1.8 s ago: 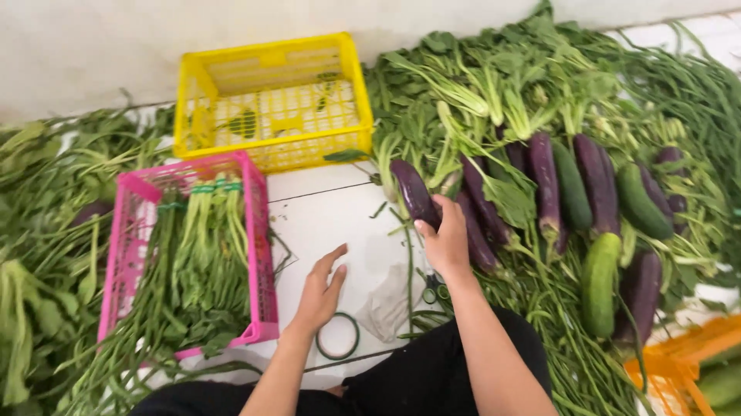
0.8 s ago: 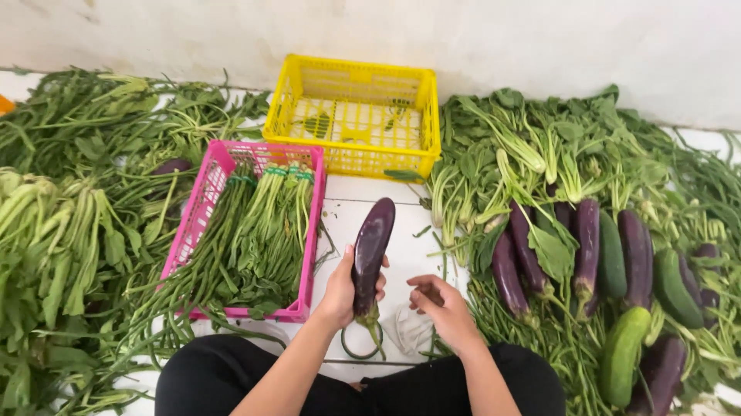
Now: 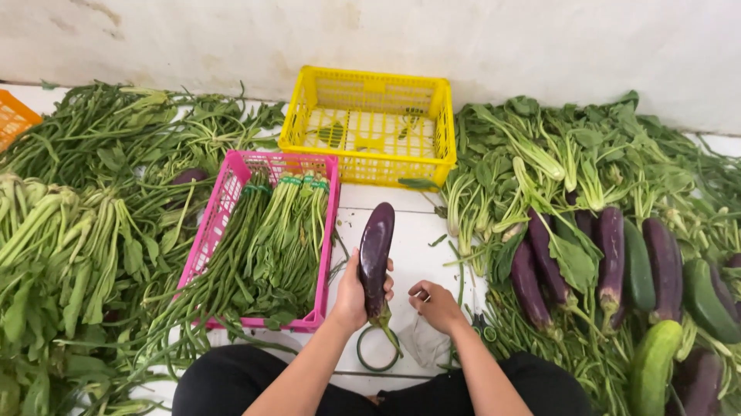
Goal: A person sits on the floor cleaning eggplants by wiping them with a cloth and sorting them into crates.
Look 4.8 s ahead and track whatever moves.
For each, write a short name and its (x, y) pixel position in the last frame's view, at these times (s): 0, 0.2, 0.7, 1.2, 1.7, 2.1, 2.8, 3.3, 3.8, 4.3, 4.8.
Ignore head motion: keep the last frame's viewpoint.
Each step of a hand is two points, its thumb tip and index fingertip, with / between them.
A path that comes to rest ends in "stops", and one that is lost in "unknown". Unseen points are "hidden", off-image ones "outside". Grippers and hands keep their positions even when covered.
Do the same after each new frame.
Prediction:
short curved purple eggplant: (375, 260) (376, 262) (389, 256) (410, 263) (403, 258) (383, 262) (406, 253) (419, 219) (407, 233) stops
left hand: (352, 249)/(386, 263) (351, 250)/(388, 266) (373, 262)/(379, 236) (410, 279)/(433, 268) (406, 271)/(427, 261) (361, 258)/(394, 256) (405, 270)/(399, 239) (420, 235)/(423, 205) (407, 244)/(412, 223) (412, 281)/(410, 241) (393, 301)/(390, 263)
right hand: (412, 302)/(411, 295) (413, 303)/(412, 296) (411, 303)/(409, 297) (412, 301)/(412, 296) (412, 300)/(410, 295) (412, 301)/(410, 294) (412, 304)/(412, 298) (407, 309)/(407, 304) (410, 309)/(410, 305) (422, 285)/(420, 277) (426, 286)/(423, 277)

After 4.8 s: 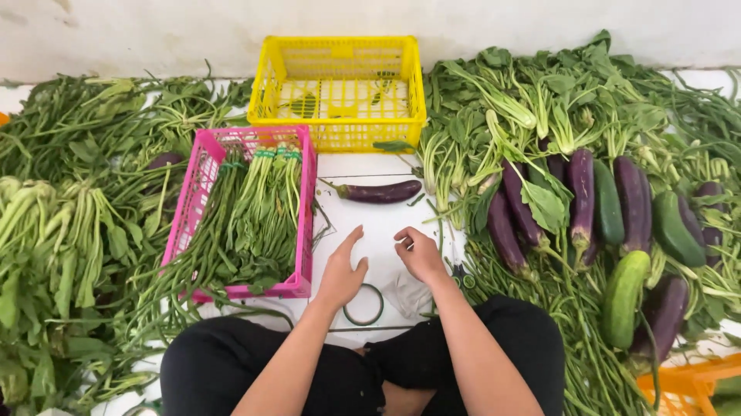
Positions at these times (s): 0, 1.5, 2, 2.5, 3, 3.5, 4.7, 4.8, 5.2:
slender purple eggplant: (581, 196) (579, 189) (605, 187) (359, 202) (330, 232) (352, 224) (384, 239) (383, 238) (382, 227)
left hand: (363, 263)/(359, 227) (375, 267)/(382, 240) (376, 263)/(384, 239) (335, 227)/(341, 205) (314, 231)/(347, 219) (335, 226)/(360, 235) (376, 244)/(394, 236) (374, 242)/(392, 234) (372, 245)/(378, 227)
right hand: (398, 249)/(395, 241) (565, 220)/(585, 225) (590, 221)/(605, 220) (384, 243)/(389, 229) (390, 271)/(382, 258) (391, 272)/(392, 264) (383, 273)/(388, 265) stops

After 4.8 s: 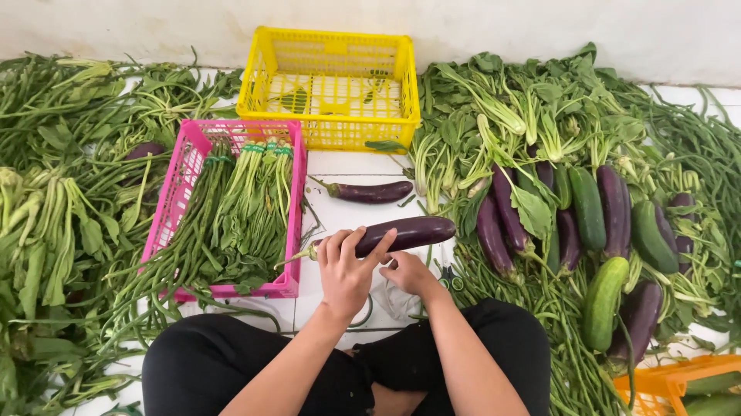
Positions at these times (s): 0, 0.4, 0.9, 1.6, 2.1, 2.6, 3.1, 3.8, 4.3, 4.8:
slender purple eggplant: (388, 237) (384, 225) (357, 233) (368, 221) (382, 229) (389, 223) (386, 213) stops
left hand: (378, 241)/(397, 233) (375, 243)/(379, 226) (337, 231)/(376, 228) (375, 245)/(355, 211) (381, 245)/(379, 210) (386, 237)/(391, 211) (379, 223)/(389, 204) (372, 230)/(374, 191) (357, 247)/(353, 208) (356, 253)/(355, 215)
right hand: (381, 272)/(384, 265) (378, 273)/(381, 267) (385, 281)/(389, 276) (388, 285)/(390, 278) (394, 260)/(397, 254) (413, 247)/(420, 245) (411, 243)/(414, 241) (403, 243)/(405, 232) (399, 228)/(407, 216) (399, 230)/(405, 215)

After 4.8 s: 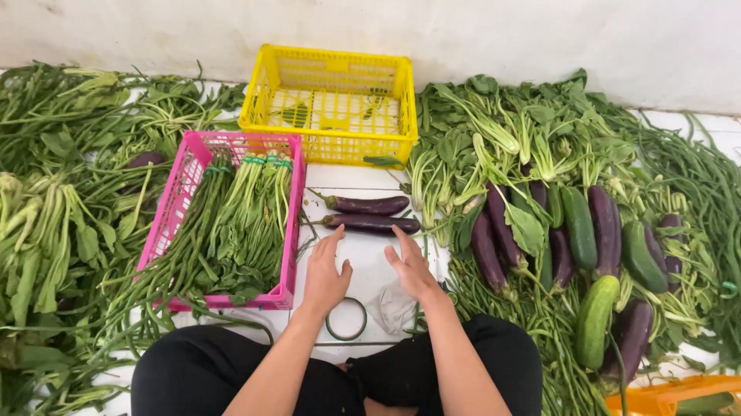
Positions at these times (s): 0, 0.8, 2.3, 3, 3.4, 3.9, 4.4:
long thick purple eggplant: (502, 225) (502, 225) (488, 211) (303, 223) (312, 224) (333, 233) (335, 230)
left hand: (345, 265)/(344, 226) (354, 268)/(355, 231) (363, 265)/(360, 236) (294, 223)/(323, 227) (285, 219)/(329, 237) (313, 231)/(354, 234) (323, 241)/(331, 229)
right hand: (386, 243)/(394, 228) (523, 214)/(529, 210) (499, 226)/(521, 227) (326, 292)/(320, 246) (396, 263)/(391, 244) (399, 279)/(400, 274) (400, 274)/(399, 270)

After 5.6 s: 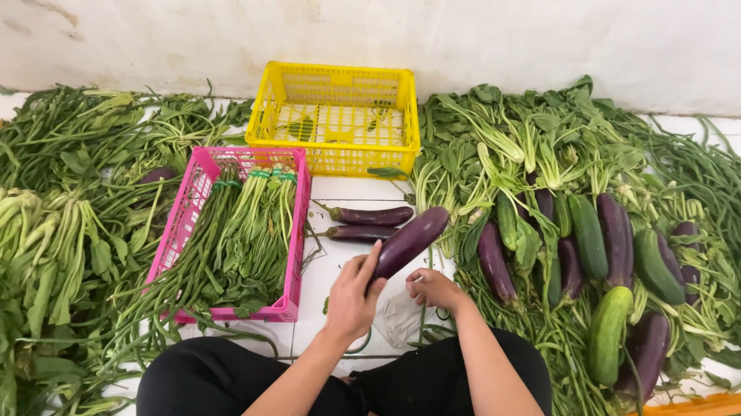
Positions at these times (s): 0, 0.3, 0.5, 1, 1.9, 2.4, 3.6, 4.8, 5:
long thick purple eggplant: (399, 250) (376, 262) (364, 270) (414, 245) (387, 246) (367, 260) (381, 254) (378, 259) (378, 259)
left hand: (383, 281)/(379, 244) (356, 262)/(382, 268) (360, 285)/(386, 278) (395, 273)/(392, 231) (374, 266)/(369, 231) (359, 271)/(386, 273) (373, 267)/(378, 247) (361, 288)/(369, 264) (348, 299)/(357, 282)
right hand: (410, 286)/(407, 286) (409, 285)/(407, 285) (409, 286)/(408, 286) (409, 286)/(408, 284) (406, 288)/(406, 286) (408, 288)/(407, 285) (444, 267)/(441, 261) (425, 286)/(421, 282) (425, 289)/(422, 285)

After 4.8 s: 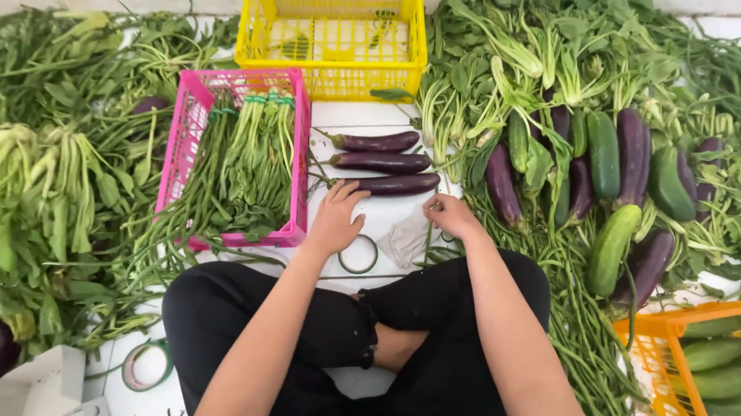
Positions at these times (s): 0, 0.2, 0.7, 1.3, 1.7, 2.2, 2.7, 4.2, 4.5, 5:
long thick purple eggplant: (388, 185) (388, 185) (388, 185) (388, 185) (388, 185) (388, 185) (388, 185) (385, 139) (329, 212) (368, 212)
white cloth: (408, 238) (408, 238) (408, 238) (401, 256) (401, 206) (444, 186) (441, 180) (499, 162) (471, 166) (386, 179)
left hand: (362, 219)/(369, 195) (349, 229)/(358, 213) (351, 226)/(362, 210) (351, 226)/(362, 207) (350, 226)/(362, 207) (350, 226)/(362, 208) (351, 230)/(363, 212) (371, 179)/(365, 159) (333, 201)/(333, 200) (359, 202)/(362, 189)
right hand: (427, 216)/(424, 212) (428, 220)/(425, 215) (418, 225)/(416, 216) (413, 243)/(405, 238) (409, 214)/(410, 195) (473, 186)/(453, 173) (480, 174)/(456, 160) (531, 169)/(515, 148) (504, 165)/(486, 148) (360, 189)/(384, 185)

